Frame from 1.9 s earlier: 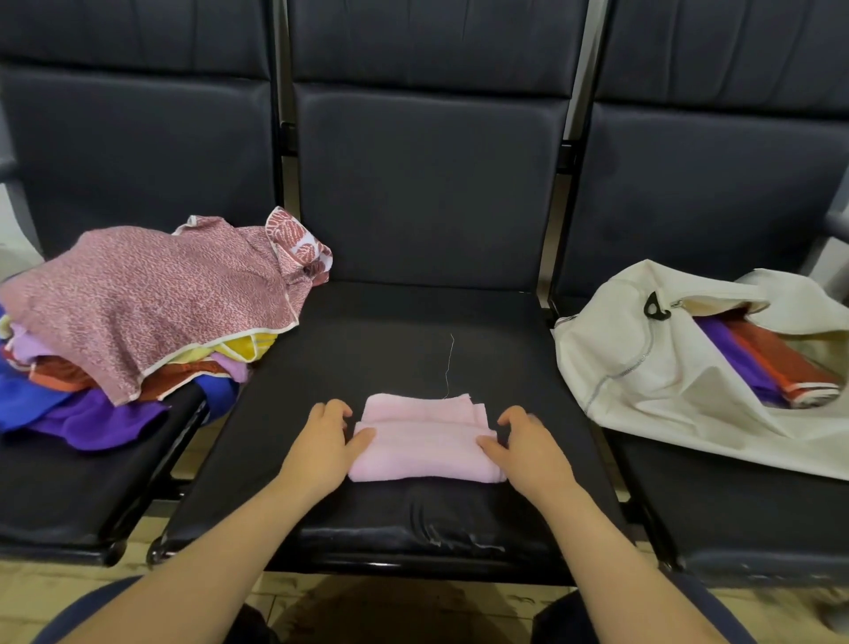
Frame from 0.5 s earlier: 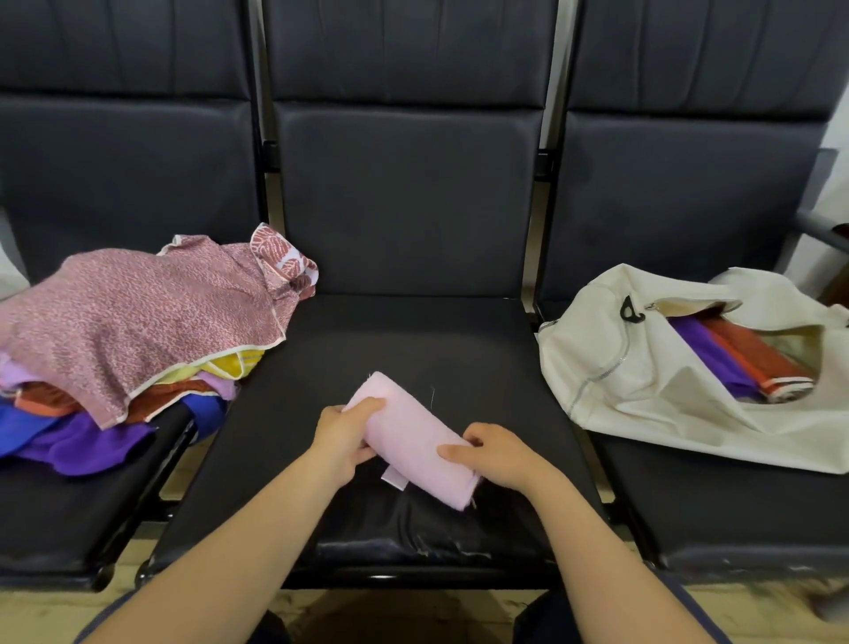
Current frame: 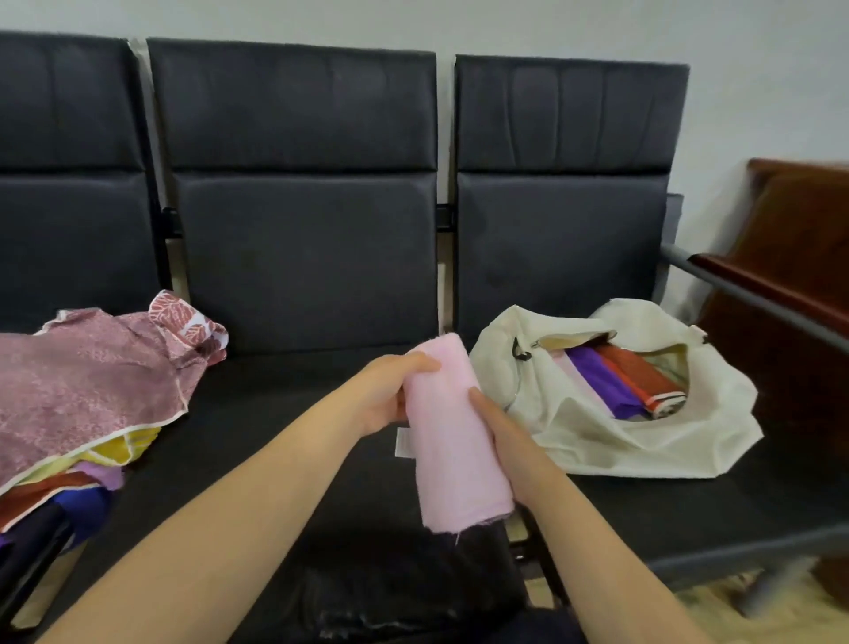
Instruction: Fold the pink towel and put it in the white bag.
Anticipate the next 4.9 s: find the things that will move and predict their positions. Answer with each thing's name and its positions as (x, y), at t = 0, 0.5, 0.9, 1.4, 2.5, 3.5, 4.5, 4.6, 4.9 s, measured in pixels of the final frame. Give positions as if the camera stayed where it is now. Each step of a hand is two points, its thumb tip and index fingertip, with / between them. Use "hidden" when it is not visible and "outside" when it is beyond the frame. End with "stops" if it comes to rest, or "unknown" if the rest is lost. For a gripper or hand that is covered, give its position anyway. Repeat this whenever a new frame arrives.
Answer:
plain light pink towel: (455, 436) (686, 390) (687, 375) (618, 336) (659, 368) (668, 374) stops
white zippered bag: (610, 396) (571, 415) (576, 431) (575, 430) (587, 425) (583, 411) (574, 400) stops
left hand: (444, 368)/(434, 363) (587, 323)/(583, 323) (592, 325)/(597, 311) (607, 275)/(632, 234) (592, 319)/(603, 312) (603, 302)/(596, 293) (93, 467)/(95, 448) (37, 489)/(45, 475) outside
right hand: (463, 392)/(460, 414) (668, 361)/(673, 376) (663, 353)/(647, 329) (616, 344)/(601, 326) (651, 360)/(653, 355) (584, 383)/(590, 355) (146, 450)/(164, 445) (97, 480)/(110, 464) (64, 512)/(63, 471)

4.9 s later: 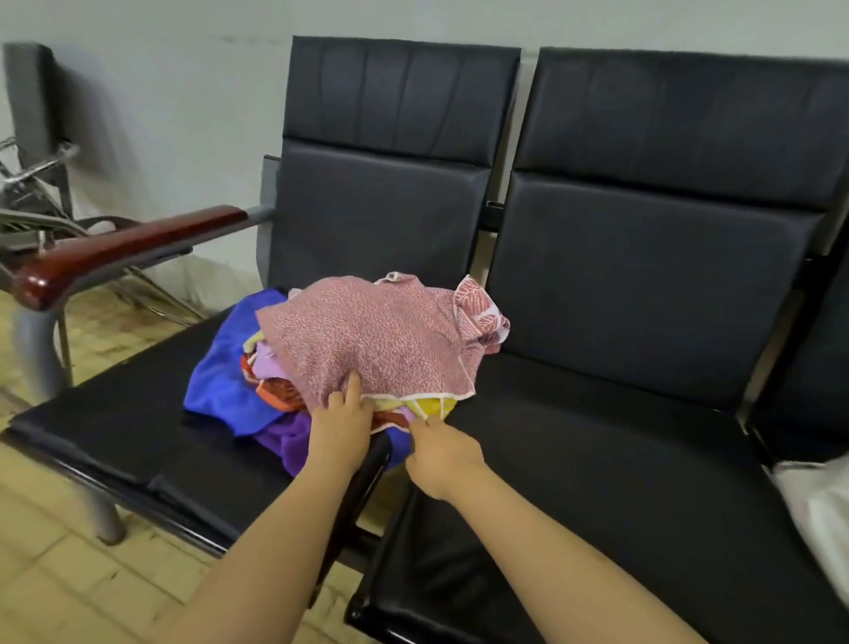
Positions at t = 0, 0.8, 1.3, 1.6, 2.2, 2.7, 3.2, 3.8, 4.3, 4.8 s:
pink leaf-patterned towel: (375, 339) (523, 396) (615, 524) (623, 512) (641, 547) (678, 599) (719, 509) (763, 403) (738, 359) (714, 393)
left hand: (351, 436)/(352, 427) (471, 381)/(465, 385) (541, 478)/(502, 489) (553, 471)/(552, 464) (521, 470)/(512, 476) (622, 574)/(556, 593) (587, 374)/(592, 377) (618, 231)/(639, 231) (603, 188)/(597, 155) (566, 217)/(555, 182)
right hand: (413, 452)/(409, 414) (635, 359)/(600, 359) (703, 535)/(695, 561) (684, 489)/(673, 493) (830, 507)/(822, 527) (804, 565)/(794, 585) outside outside outside outside

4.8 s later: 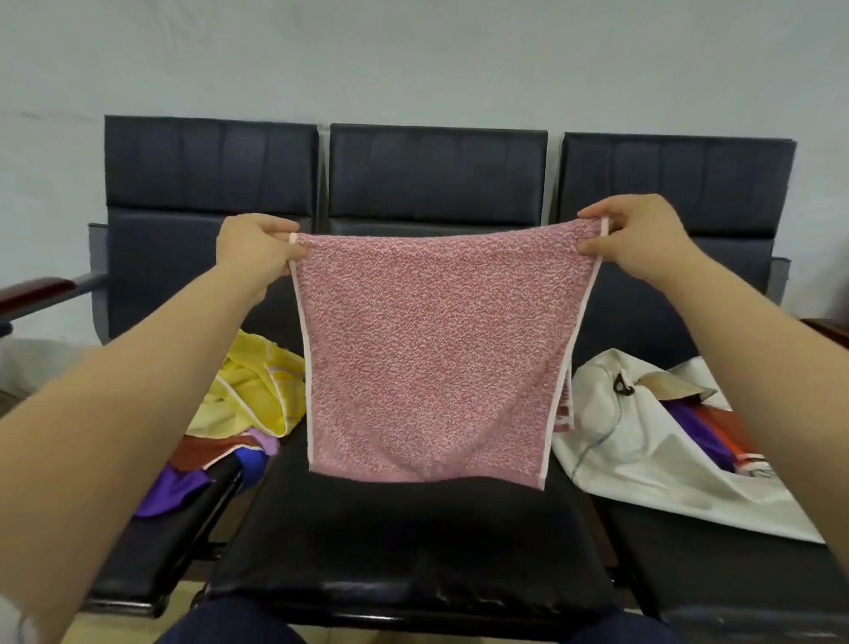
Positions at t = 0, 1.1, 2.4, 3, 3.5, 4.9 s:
pink leaf-patterned towel: (438, 352) (443, 380) (438, 377) (471, 411) (445, 324) (432, 502)
left hand: (306, 251)/(298, 229) (312, 236)/(315, 243) (462, 276)/(481, 264) (404, 294)/(408, 290) (401, 244)/(411, 237) (385, 582)/(403, 539)
right hand: (579, 250)/(579, 216) (574, 255)/(584, 261) (444, 240)/(432, 268) (500, 243)/(482, 244) (521, 277)/(513, 269) (500, 578)/(487, 561)

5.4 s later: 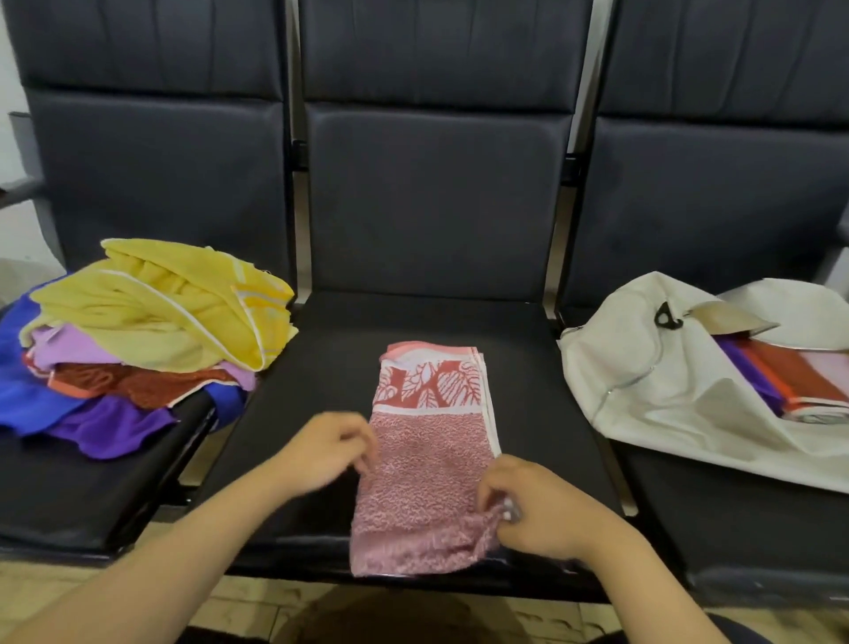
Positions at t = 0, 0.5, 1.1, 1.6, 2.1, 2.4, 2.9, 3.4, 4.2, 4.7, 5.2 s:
pink leaf-patterned towel: (427, 465) (422, 454) (416, 451) (421, 461) (423, 444) (422, 440) (425, 432) (421, 427) (432, 445) stops
left hand: (360, 446)/(372, 455) (383, 345)/(384, 342) (410, 334)/(401, 331) (464, 410)/(461, 364) (392, 564)/(412, 481) (362, 468)/(342, 500) (372, 465)/(372, 452) (372, 470)/(381, 462) (409, 470)/(404, 452) (374, 434)/(381, 436) (411, 445)/(398, 438)
right hand: (497, 522)/(483, 516) (469, 489)/(467, 487) (477, 489)/(474, 492) (475, 495)/(471, 492) (486, 481)/(494, 482) (500, 472)/(498, 487) (478, 459)/(482, 442) (482, 468)/(470, 461) (482, 461)/(464, 461) (484, 448)/(492, 441) (476, 447)/(457, 443)

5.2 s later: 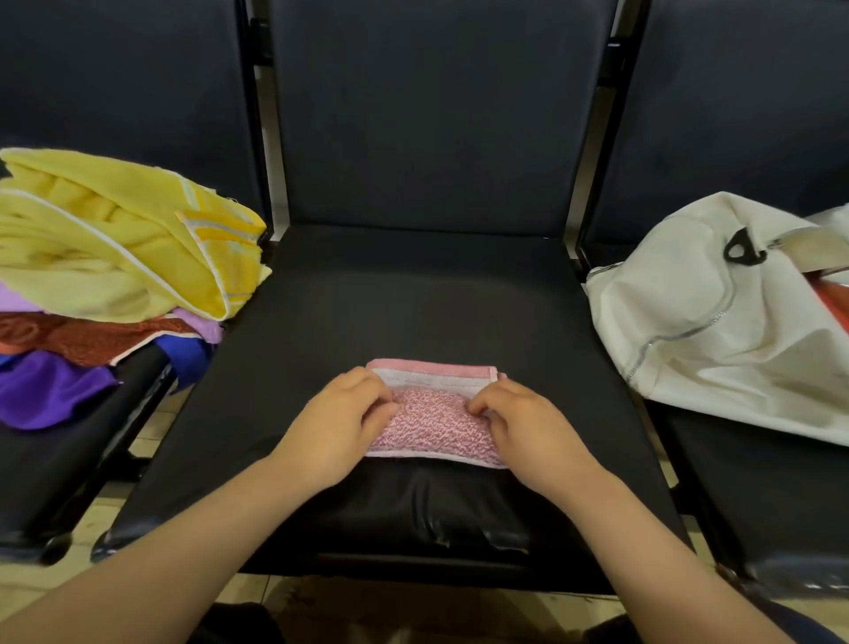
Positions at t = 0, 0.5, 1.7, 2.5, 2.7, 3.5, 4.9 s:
pink leaf-patterned towel: (432, 417) (431, 422) (450, 387) (795, 299) outside outside hidden
white zippered bag: (730, 319) (730, 319) (730, 319) (730, 319) (730, 319) (820, 354) outside
left hand: (410, 414)/(394, 403) (378, 411)/(378, 406) (428, 305)/(427, 317) outside/(796, 260) outside (783, 283)/(755, 240) (735, 267)/(734, 235)
right hand: (489, 413)/(466, 407) (471, 408)/(482, 409) (454, 345)/(444, 351) (835, 244)/(804, 260) outside outside/(832, 266) (713, 278)/(700, 259)

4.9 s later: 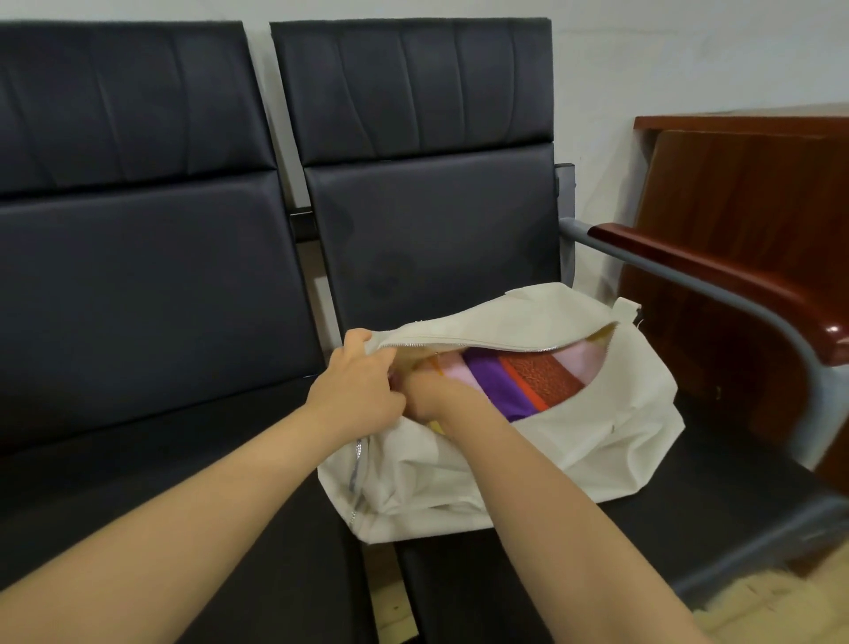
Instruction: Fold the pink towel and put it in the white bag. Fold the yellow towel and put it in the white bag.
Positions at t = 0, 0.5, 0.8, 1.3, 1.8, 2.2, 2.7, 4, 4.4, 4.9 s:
bright yellow towel with white trim: outside outside outside outside outside (77, 548) (195, 560) (184, 613) (191, 421) (180, 421)
white zippered bag: (511, 418) (270, 506) stops
left hand: (392, 391)/(394, 359) (250, 359)/(272, 361) outside outside outside outside outside/(63, 600) outside/(5, 618) outside outside
right hand: (394, 399)/(394, 377) (279, 381)/(278, 378) outside outside outside (151, 502)/(143, 488) (162, 616)/(167, 564) (182, 592)/(159, 595) (90, 305)/(155, 281) (180, 247)/(184, 217)

